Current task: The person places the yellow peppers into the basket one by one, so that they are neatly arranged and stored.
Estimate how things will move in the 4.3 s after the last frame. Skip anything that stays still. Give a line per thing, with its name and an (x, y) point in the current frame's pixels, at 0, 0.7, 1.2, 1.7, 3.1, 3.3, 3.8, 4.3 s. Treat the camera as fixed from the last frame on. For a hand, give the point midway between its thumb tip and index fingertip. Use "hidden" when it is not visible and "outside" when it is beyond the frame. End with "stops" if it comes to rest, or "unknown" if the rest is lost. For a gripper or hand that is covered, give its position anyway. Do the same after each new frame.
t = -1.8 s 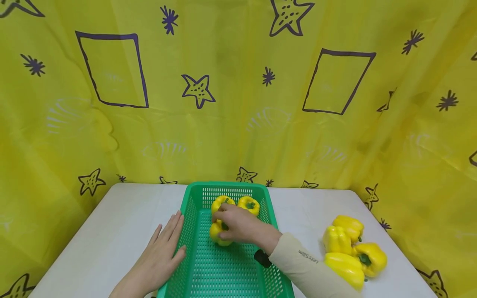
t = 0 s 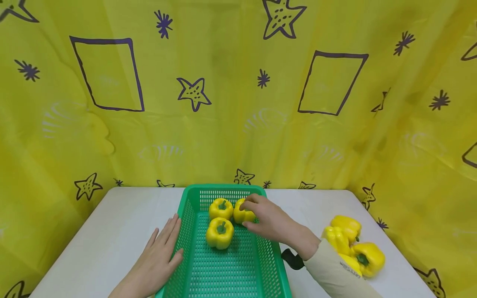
yellow bell pepper: (336, 239) (336, 239) (336, 239) (336, 239) (322, 236) (318, 238) (313, 237) (311, 236)
right hand: (246, 219) (272, 220) (294, 225) (320, 233) (324, 230) (320, 232) stops

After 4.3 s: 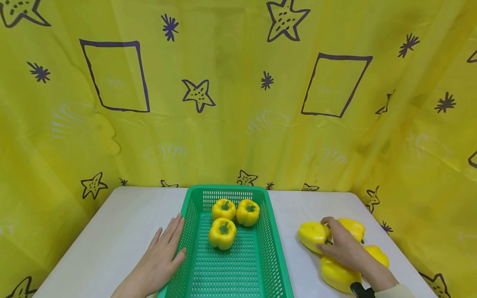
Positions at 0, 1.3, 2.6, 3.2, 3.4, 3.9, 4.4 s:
yellow bell pepper: (314, 237) (315, 234) (301, 216) (291, 217) (290, 215) (289, 214) (279, 206)
right hand: (322, 236) (313, 225) (299, 211) (290, 212) (289, 210) (289, 211) (278, 207)

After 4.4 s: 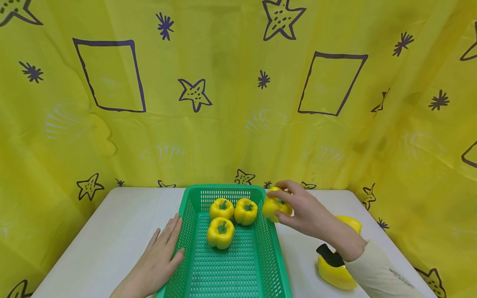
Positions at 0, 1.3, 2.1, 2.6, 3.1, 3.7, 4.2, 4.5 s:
yellow bell pepper: (277, 205) (249, 228) stops
right hand: (276, 205) (249, 231) (247, 235) (247, 232) (258, 228) (280, 228) (298, 236) (307, 240)

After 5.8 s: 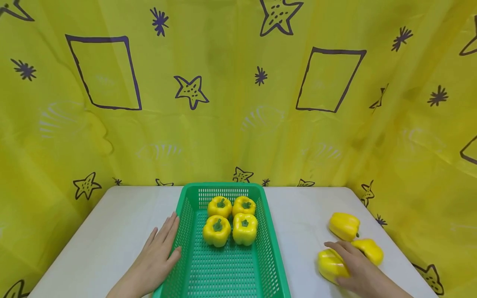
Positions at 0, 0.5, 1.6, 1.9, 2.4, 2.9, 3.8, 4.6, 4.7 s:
yellow bell pepper: (334, 267) (328, 259) (329, 258) (326, 257) (324, 259) (320, 257) (316, 250) (307, 230) (306, 229)
right hand: (333, 264) (332, 259) (326, 256) (322, 253) (321, 251) (321, 253) (319, 246) (312, 229) (311, 228)

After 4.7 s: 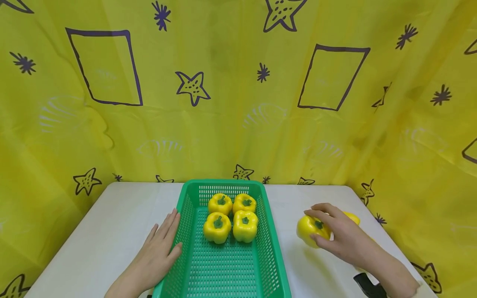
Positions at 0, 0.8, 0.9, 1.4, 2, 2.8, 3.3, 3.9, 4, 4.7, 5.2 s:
yellow bell pepper: (313, 230) (293, 223) (290, 223) (280, 224) (264, 228) (237, 240) (223, 248) (216, 254) (215, 254) stops
right hand: (311, 226) (292, 218) (290, 219) (279, 222) (262, 227) (235, 241) (220, 252) (212, 259) stops

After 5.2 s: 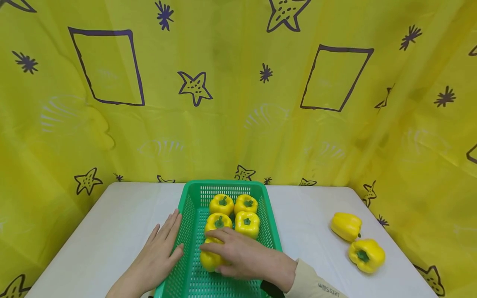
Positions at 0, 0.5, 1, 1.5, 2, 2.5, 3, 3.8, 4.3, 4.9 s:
right hand: (210, 260) (221, 252) (243, 240) (263, 236) (288, 232) (311, 230) (331, 227) (353, 227) stops

